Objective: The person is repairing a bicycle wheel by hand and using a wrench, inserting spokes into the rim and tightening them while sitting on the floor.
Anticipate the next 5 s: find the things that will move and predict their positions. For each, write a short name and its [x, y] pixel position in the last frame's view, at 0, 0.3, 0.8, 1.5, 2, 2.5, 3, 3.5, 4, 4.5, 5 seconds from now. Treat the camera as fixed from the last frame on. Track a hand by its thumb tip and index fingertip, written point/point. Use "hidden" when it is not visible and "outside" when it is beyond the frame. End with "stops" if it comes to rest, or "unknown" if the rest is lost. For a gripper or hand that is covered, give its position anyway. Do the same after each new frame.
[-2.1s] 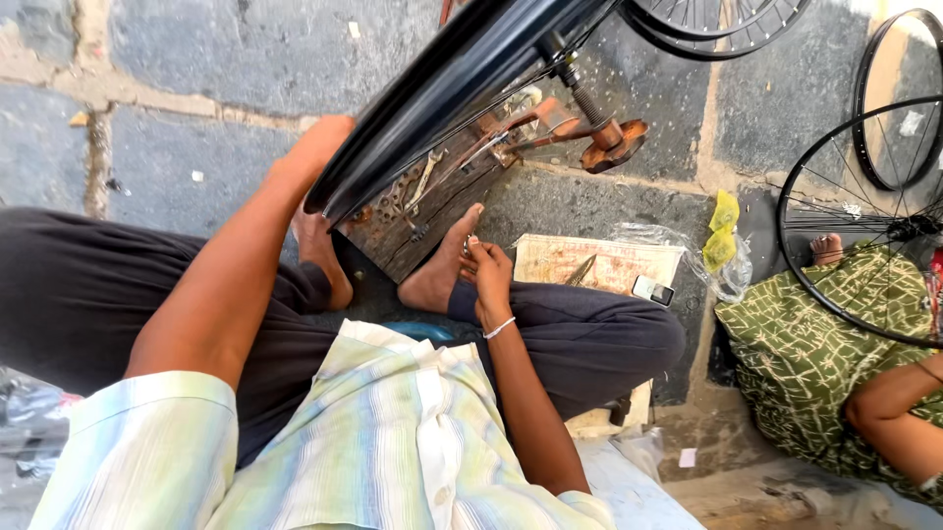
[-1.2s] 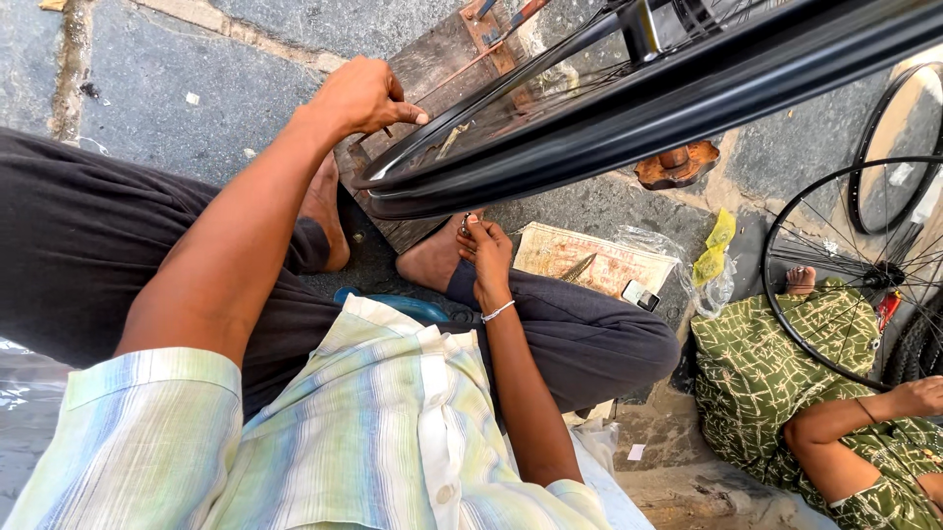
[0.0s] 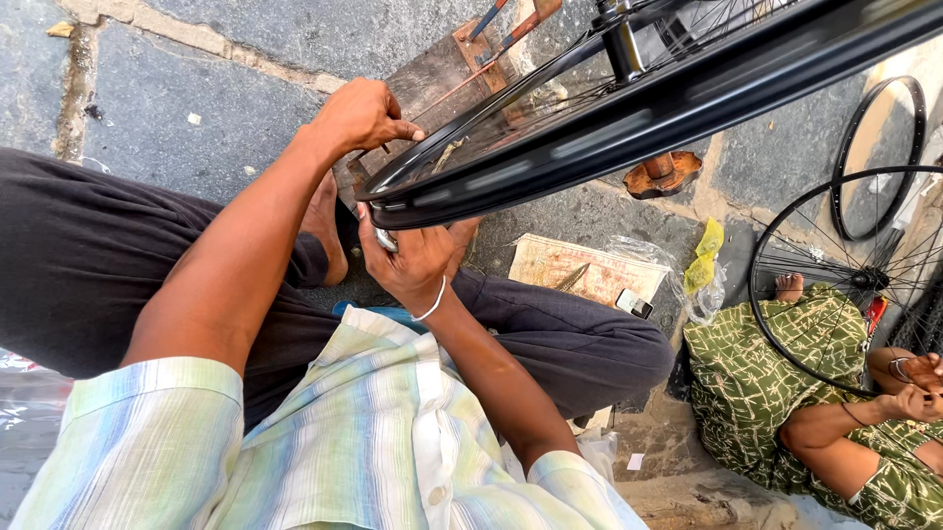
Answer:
black spoked bicycle wheel: [626, 103] [630, 107] [536, 98] [564, 103] [503, 88] [406, 94] [430, 128] [409, 141] [412, 145] [420, 146] [503, 163]
round silver spoke wrench: [385, 238] [391, 245] [466, 208] [556, 180] [508, 197] [483, 206] [468, 211] [419, 179] stops
left hand: [424, 141]/[390, 131] [424, 141]/[390, 127] outside [443, 165]/[444, 168] [499, 208]/[502, 216] [429, 192]/[444, 204] [245, 98]/[295, 124] [315, 197]/[323, 192] [363, 223]/[362, 207] [387, 216]/[374, 208] [436, 241]/[420, 201]
right hand: [363, 210]/[376, 203] [374, 220]/[388, 212] [456, 220]/[492, 177] [543, 161]/[602, 144] [613, 227]/[638, 199] [730, 199]/[688, 207] [453, 225]/[467, 215] [410, 193]/[421, 180] stops

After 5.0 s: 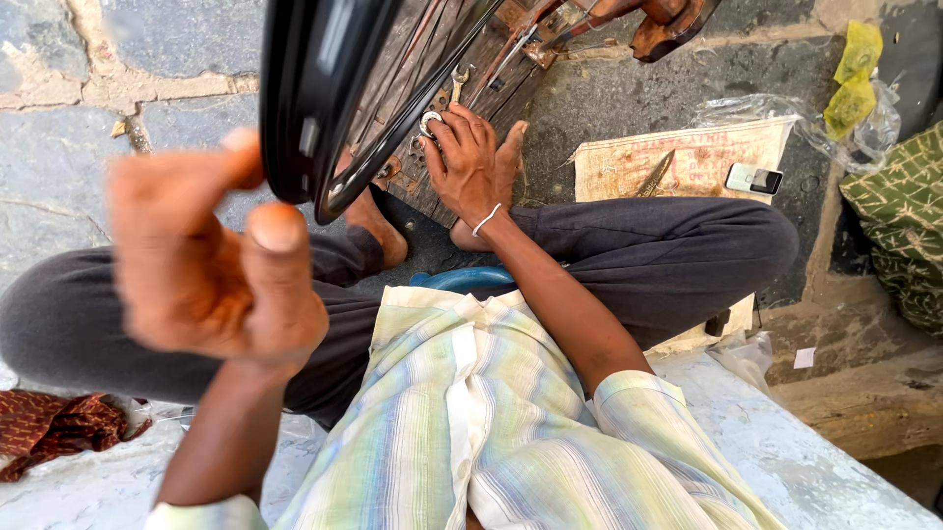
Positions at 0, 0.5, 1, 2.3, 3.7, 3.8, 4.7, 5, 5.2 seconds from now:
black spoked bicycle wheel: [368, 88] [350, 89] [362, 91] outside outside outside outside outside outside
round silver spoke wrench: [430, 124] [426, 125] [429, 128] [462, 6] [534, 166] hidden hidden hidden hidden
left hand: [325, 211]/[282, 175] [362, 169]/[266, 104] [377, 180]/[355, 153] [442, 116]/[387, 11] outside [389, 9]/[374, 20] [462, 87]/[436, 93] stops
right hand: [425, 144]/[433, 123] [422, 147]/[427, 125] [424, 145]/[430, 124] [416, 40]/outside [537, 165]/[535, 174] [545, 162]/[543, 171] [558, 163]/[556, 171] [545, 165]/[548, 170] [506, 178]/[520, 175]

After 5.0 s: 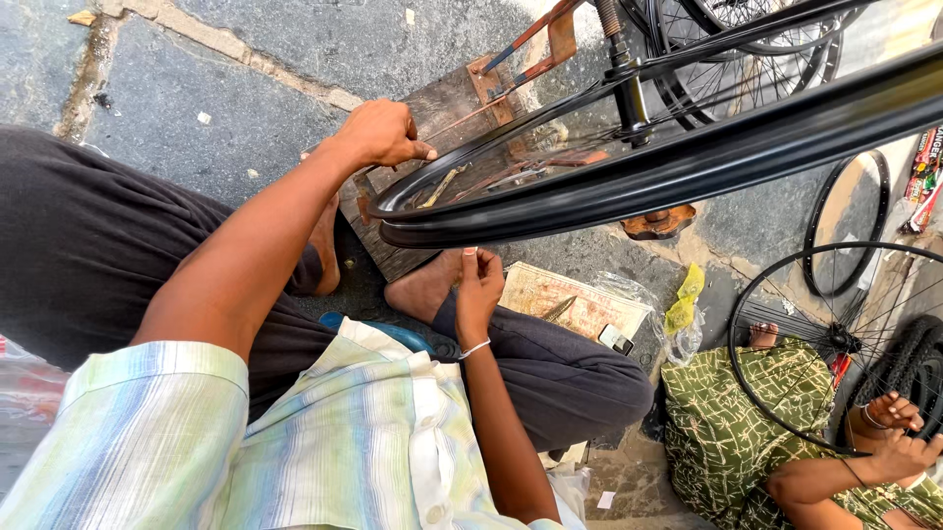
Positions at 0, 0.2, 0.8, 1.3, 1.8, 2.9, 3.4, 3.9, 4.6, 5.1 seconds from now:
black spoked bicycle wheel: [641, 132] [636, 128] [627, 132] [624, 138] [632, 140] [599, 155] [537, 143] [529, 139] [665, 180] [701, 182]
round silver spoke wrench: hidden hidden hidden [384, 251] [379, 247] [431, 278] [390, 239] [393, 243] [547, 236] [581, 188]
left hand: [436, 161]/[406, 150] [436, 158]/[404, 153] [430, 158]/[402, 148] [429, 157]/[401, 148] [427, 155]/[398, 145] [426, 150]/[401, 144] [420, 146]/[400, 141] [416, 142]/[395, 136] [524, 177]/[506, 135] [594, 226]/[553, 205]
right hand: [470, 248]/[469, 253] [448, 245]/[457, 248] [385, 245]/[390, 221] [357, 225]/[378, 215] [362, 218]/[377, 203] [396, 240]/[434, 282] [380, 229]/[395, 215] [378, 237]/[398, 245] [516, 272]/[559, 214] [561, 251]/[541, 205]

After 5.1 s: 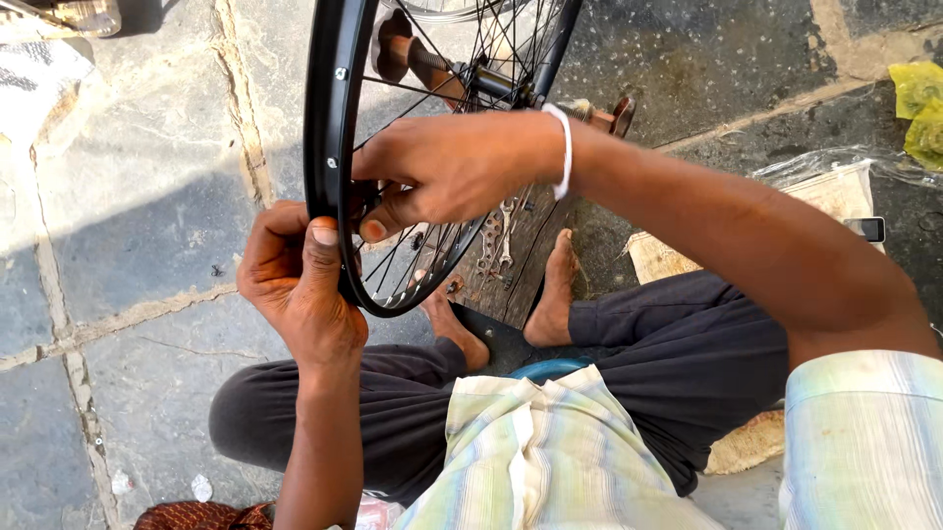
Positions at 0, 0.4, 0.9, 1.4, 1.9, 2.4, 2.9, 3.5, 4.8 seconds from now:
black spoked bicycle wheel: [435, 110] [443, 122] [441, 116] [445, 121] [438, 123] [436, 124] [428, 117] [393, 211] [433, 208]
round silver spoke wrench: [368, 194] [372, 219] [377, 190] [373, 198] [387, 186] [370, 194] [365, 205] hidden [489, 240]
left hand: [326, 224]/[334, 225] [328, 225]/[324, 194] [332, 214]/[339, 204] [335, 216]/[337, 200] [334, 212]/[327, 182] [326, 215]/[334, 201] [318, 207]/[340, 204] [277, 198]/[303, 184] [446, 303]/[427, 280]
right hand: [373, 242]/[377, 220] [385, 211]/[366, 187] [367, 240]/[354, 167] [368, 212]/[362, 182] [386, 210]/[384, 170] [358, 249]/[342, 173] [351, 194]/[348, 170] [496, 126]/[505, 123] [488, 254]/[490, 239]

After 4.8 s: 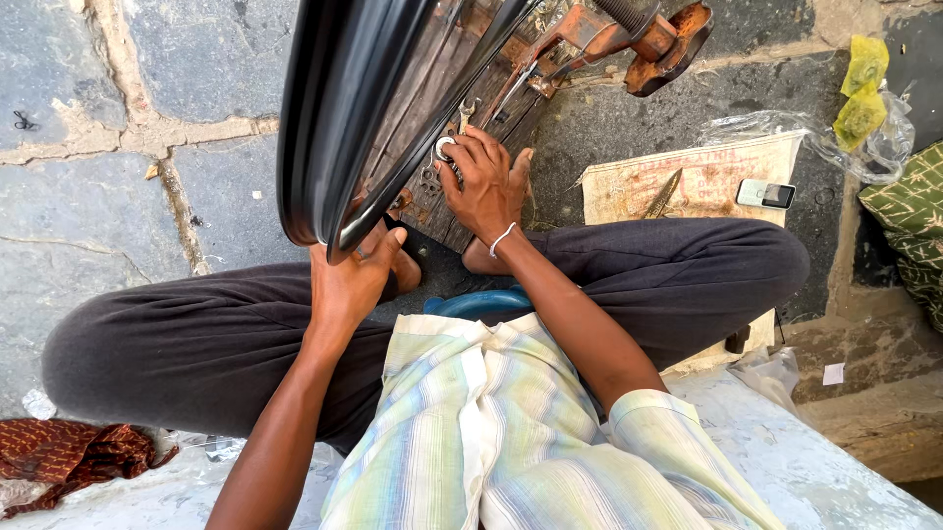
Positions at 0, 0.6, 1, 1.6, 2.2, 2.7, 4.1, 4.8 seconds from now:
black spoked bicycle wheel: [390, 103] [390, 103] [399, 94] [397, 92] [411, 87] [386, 96] [438, 8] outside
round silver spoke wrench: [445, 149] [444, 149] [444, 147] [445, 147] [448, 145] [442, 144] [353, 167] [359, 144]
left hand: [401, 233]/[376, 201] [394, 220]/[376, 193] [392, 220]/[375, 205] [383, 218]/[354, 181] [371, 226]/[348, 215] [358, 206]/[248, 136] [300, 210]/[292, 167] [294, 168]/[297, 128]
right hand: [442, 166]/[447, 147] [440, 166]/[445, 146] [442, 166]/[446, 147] [443, 164]/[446, 146] [444, 164]/[447, 146] [440, 164]/[443, 146] [370, 219]/[313, 134] [324, 130]/[329, 95]

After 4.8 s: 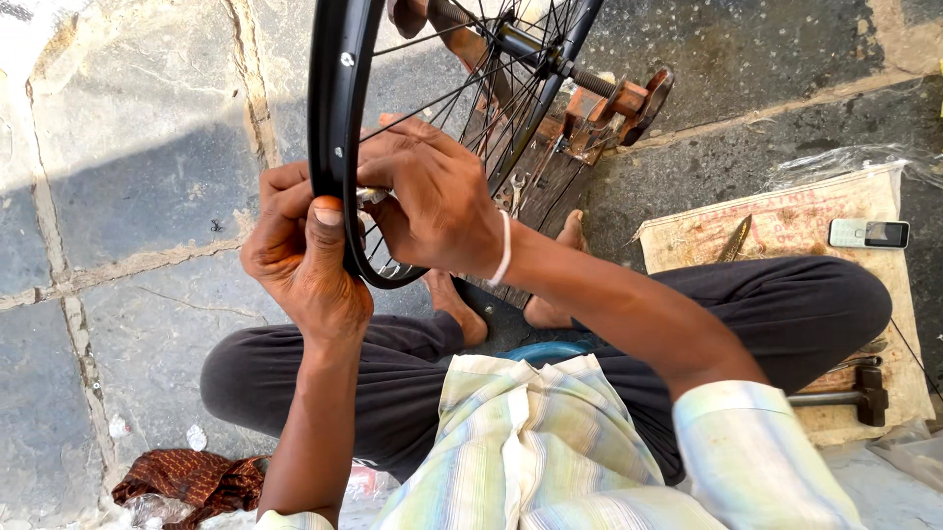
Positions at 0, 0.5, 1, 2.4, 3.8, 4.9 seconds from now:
black spoked bicycle wheel: [435, 96] [445, 108] [432, 109] [449, 167] [436, 182] [428, 98]
round silver spoke wrench: [371, 196] [443, 172] [366, 158] [500, 232] [490, 215] [382, 180]
left hand: [330, 210]/[340, 191] [308, 219]/[299, 175] [321, 168]/[331, 163] [306, 245]/[344, 242] [434, 263]/[420, 246] [382, 231]/[334, 169]
right hand: [355, 191]/[346, 167] [420, 195]/[444, 160] [373, 201]/[342, 130] [494, 241]/[499, 225] [487, 227]/[490, 213] [381, 213]/[351, 151]

